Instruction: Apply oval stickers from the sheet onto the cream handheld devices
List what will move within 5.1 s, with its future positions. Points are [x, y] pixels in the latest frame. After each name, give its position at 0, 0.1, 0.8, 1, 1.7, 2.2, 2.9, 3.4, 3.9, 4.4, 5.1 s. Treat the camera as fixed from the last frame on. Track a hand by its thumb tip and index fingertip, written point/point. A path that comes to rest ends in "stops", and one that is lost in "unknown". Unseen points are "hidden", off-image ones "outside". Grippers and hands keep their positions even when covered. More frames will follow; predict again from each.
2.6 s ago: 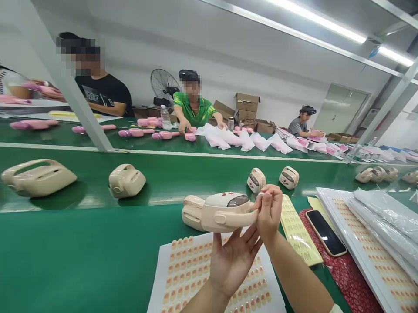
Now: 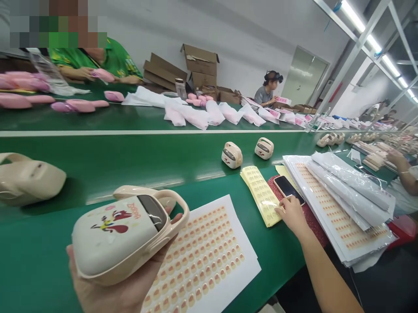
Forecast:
cream handheld device with handle: [123, 237] [118, 240] [25, 270] [75, 253] [109, 247] [107, 246] outside outside [179, 241] [182, 240] [184, 238]
left hand: [85, 236]/[110, 207] [59, 246]/[96, 210] outside/[42, 228] outside/[83, 220] [48, 276]/[102, 220] [50, 274]/[112, 217] outside outside [192, 255]/[174, 222] [194, 253]/[179, 223] [198, 252]/[177, 221]
right hand: [277, 208]/[277, 207] [257, 205]/[254, 198] [150, 236]/[154, 235] [166, 219]/[168, 224] [137, 228]/[146, 241] [129, 236]/[137, 220] [144, 230]/[145, 234] [152, 224]/[151, 227] [178, 226]/[177, 229] [187, 226]/[185, 233] [197, 241]/[181, 193]

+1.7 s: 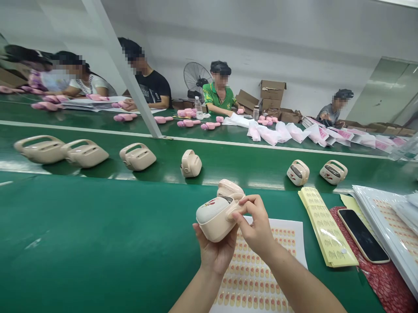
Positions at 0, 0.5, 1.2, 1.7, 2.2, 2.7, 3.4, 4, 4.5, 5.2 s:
cream handheld device with handle: [217, 218] [217, 216] [167, 214] [159, 215] [251, 235] [255, 235] [258, 234] [270, 220] [276, 166] [291, 171]
left hand: [195, 222]/[215, 199] [195, 222]/[219, 199] [147, 229]/[174, 196] [155, 232]/[180, 200] [255, 252]/[251, 218] [256, 252]/[255, 220] [260, 253]/[254, 218] [254, 245]/[242, 211] [257, 253]/[264, 239] [227, 218]/[255, 219]
right hand: [235, 212]/[237, 224] [228, 216]/[232, 207] [225, 215]/[224, 218] [230, 213]/[229, 215] [254, 222]/[254, 224] [258, 225]/[258, 230] [264, 242]/[259, 196] [270, 196]/[276, 199] [276, 162]/[278, 163] [247, 187]/[242, 184]

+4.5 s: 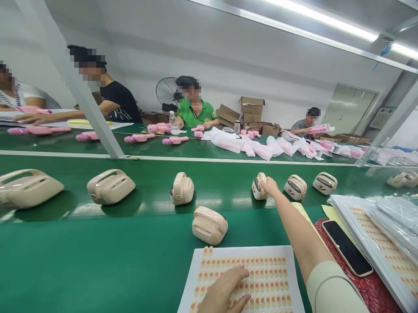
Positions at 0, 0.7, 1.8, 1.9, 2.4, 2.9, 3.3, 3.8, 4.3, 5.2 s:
cream handheld device with handle: [260, 186] [275, 193] stops
cream handheld device with handle: [210, 225] [204, 219] hidden hidden [240, 265] [238, 266] [218, 270] [175, 261] [175, 256] [192, 256]
small white label sticker: hidden hidden [330, 263] [325, 260] [251, 266] [248, 269] hidden hidden hidden hidden
left hand: [244, 298]/[252, 277] [205, 262]/[239, 255] unknown
right hand: [259, 180]/[261, 180] [229, 216]/[224, 212] [338, 269]/[339, 271] [332, 264]/[333, 267] [251, 263]/[256, 265] [251, 268]/[252, 272] [318, 255]/[318, 259] [309, 260]/[308, 256] [213, 253]/[213, 253] [209, 251]/[210, 258]

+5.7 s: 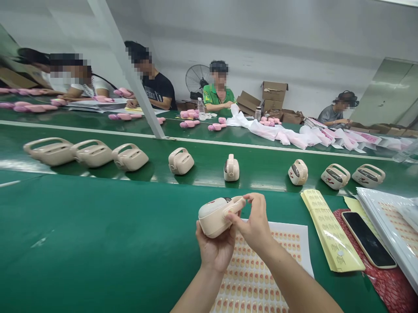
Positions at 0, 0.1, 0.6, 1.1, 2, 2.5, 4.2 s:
cream handheld device with handle: [217, 217] [219, 218] [195, 215] [220, 215] [257, 239] [261, 238] [273, 171]
left hand: [204, 223]/[215, 199] [205, 223]/[216, 200] [174, 226]/[192, 197] [231, 239]/[203, 205] [253, 260]/[250, 229] [256, 258]/[257, 226] [220, 236]/[216, 221]
right hand: [230, 212]/[239, 202] [232, 210]/[241, 194] [232, 210]/[235, 200] [252, 193]/[253, 196] [259, 224]/[262, 230] [270, 231]/[259, 225] [272, 165]/[274, 166]

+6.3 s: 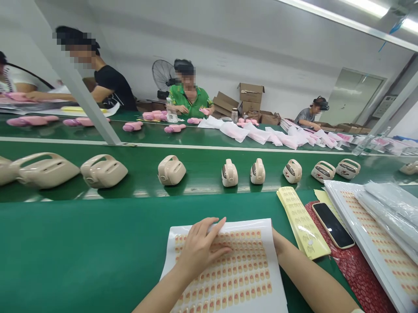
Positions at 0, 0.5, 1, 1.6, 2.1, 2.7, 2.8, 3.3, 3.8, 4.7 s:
white sheet of orange oval stickers: [223, 270] [219, 266] [216, 272] [204, 275] [209, 260] [200, 252] [198, 250] [189, 243] stops
left hand: [228, 245]/[227, 220] [224, 229]/[224, 227] [220, 241]/[225, 218] [201, 243]/[204, 233] [203, 225]/[206, 212] [199, 214]/[207, 203] [199, 217]/[216, 205] [208, 216]/[221, 207] [216, 225]/[217, 210] [200, 225]/[194, 209]

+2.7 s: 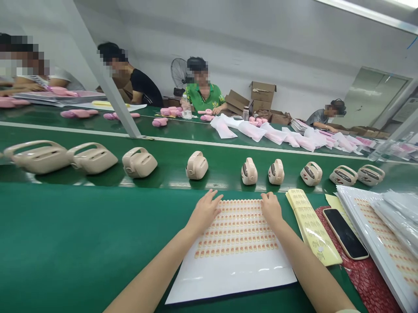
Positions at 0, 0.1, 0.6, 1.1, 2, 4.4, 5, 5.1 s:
cream handheld device with handle: [249, 171] [249, 171] [249, 171] [249, 171] [249, 171] [249, 171] [246, 169] [237, 167]
white sheet of orange oval stickers: [235, 243] [234, 241] [228, 234] stops
left hand: [217, 208]/[224, 198] [217, 211]/[232, 201] [225, 211]/[236, 203] [232, 220]/[233, 206] [219, 218]/[212, 203] [203, 217]/[204, 201] [198, 233]/[213, 218] [188, 221]/[210, 209]
right hand: [264, 202]/[261, 198] [259, 204]/[255, 200] [232, 213]/[234, 200] [234, 215]/[235, 201] [254, 207]/[267, 197] [316, 222]/[327, 213] [253, 168]/[253, 169] [253, 169]/[253, 172]

